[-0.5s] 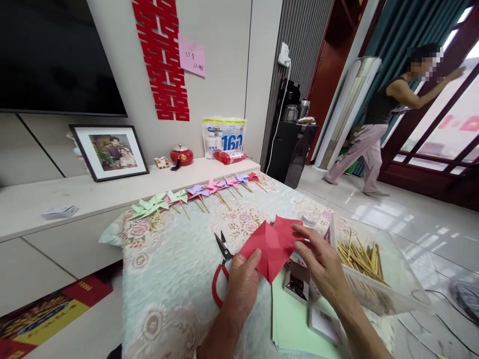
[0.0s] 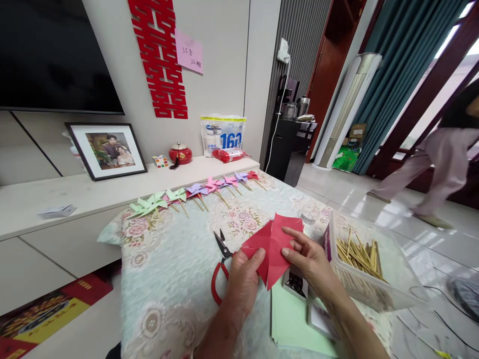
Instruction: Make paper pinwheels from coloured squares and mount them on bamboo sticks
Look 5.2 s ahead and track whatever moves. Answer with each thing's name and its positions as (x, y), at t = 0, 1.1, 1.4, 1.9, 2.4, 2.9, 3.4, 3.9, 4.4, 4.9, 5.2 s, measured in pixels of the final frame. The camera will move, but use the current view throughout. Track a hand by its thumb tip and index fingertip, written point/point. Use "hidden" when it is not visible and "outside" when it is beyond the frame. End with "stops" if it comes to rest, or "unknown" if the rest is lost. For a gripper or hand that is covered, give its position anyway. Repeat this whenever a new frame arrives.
red paper square: (269, 252) (280, 284) (277, 281) (278, 277) (281, 265) (282, 266) (280, 258) (260, 254) (236, 265) (243, 271) (235, 320)
left hand: (269, 246)/(269, 233) (282, 265)/(287, 257) (277, 260)/(284, 254) (267, 253)/(269, 253) (278, 265)/(278, 245) (281, 266)/(278, 248) (274, 262)/(277, 259) (257, 247)/(255, 247) (235, 261)/(234, 267) (240, 266)/(241, 262) (206, 332)/(201, 317)
right hand: (281, 248)/(280, 229) (287, 263)/(280, 245) (291, 263)/(282, 239) (293, 259)/(291, 253) (292, 252)/(289, 248) (289, 253)/(285, 246) (287, 249)/(284, 232) unknown

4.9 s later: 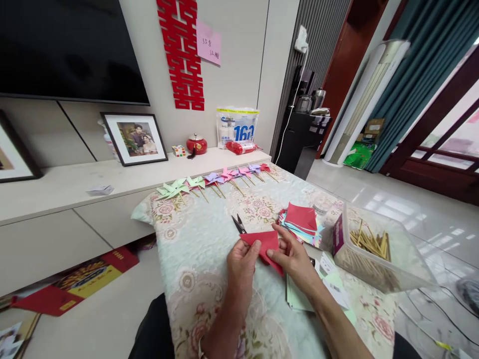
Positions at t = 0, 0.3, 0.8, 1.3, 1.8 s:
red paper square: (263, 245) (257, 283) (253, 310) stops
left hand: (262, 240)/(261, 238) (235, 288)/(229, 278) (253, 355)/(255, 319) outside/(256, 322) outside/(249, 326)
right hand: (267, 248)/(270, 223) (265, 288)/(262, 251) (279, 314)/(260, 290) (273, 351)/(255, 324) (286, 350)/(267, 326)

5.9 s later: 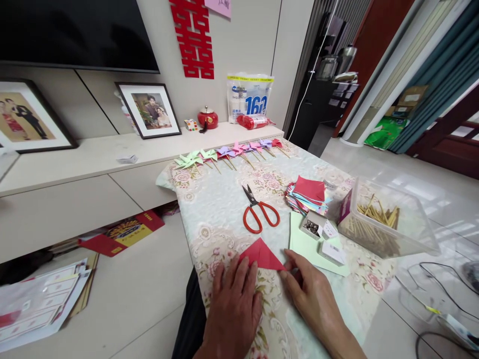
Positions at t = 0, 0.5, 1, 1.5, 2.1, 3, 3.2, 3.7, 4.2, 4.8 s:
red paper square: (260, 256) (260, 254) (258, 255) (260, 257) (254, 267) (261, 266) (262, 265) (262, 268) stops
left hand: (261, 289)/(259, 266) (262, 289)/(259, 266) (263, 288)/(259, 265) (255, 288)/(257, 264) (248, 270)/(246, 253) (258, 272)/(265, 275) (262, 274)/(267, 274) (264, 277)/(267, 275) (264, 275)/(266, 279) (267, 264)/(265, 271)
right hand: (286, 269)/(283, 252) (272, 264)/(280, 273) (270, 277)/(267, 264) (277, 271)/(267, 271) (270, 282)/(257, 282) (271, 273)/(271, 283) (271, 271)/(273, 283) (271, 272)/(271, 279) (273, 269)/(270, 253) (272, 272)/(270, 245)

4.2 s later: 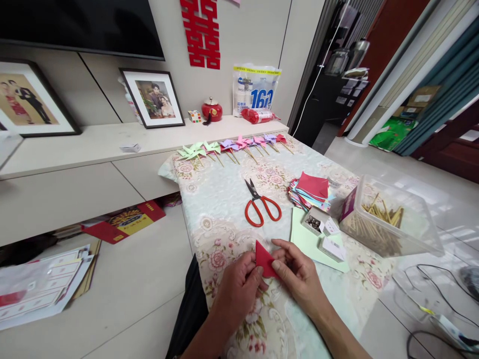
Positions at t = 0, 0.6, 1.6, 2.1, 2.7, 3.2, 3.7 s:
red paper square: (263, 259) (265, 261) (270, 250) (271, 253) (270, 258) (263, 276) (263, 269)
left hand: (264, 267)/(266, 271) (268, 256)/(266, 263) (270, 259)/(265, 267) (273, 263)/(269, 269) (268, 260)/(267, 265) (251, 248)/(267, 259) (263, 267)/(260, 264)
right hand: (273, 261)/(271, 246) (273, 264)/(271, 238) (276, 258)/(279, 229) (277, 258)/(278, 229) (282, 254)/(283, 232) (290, 276)/(281, 266) (283, 228)/(273, 219)

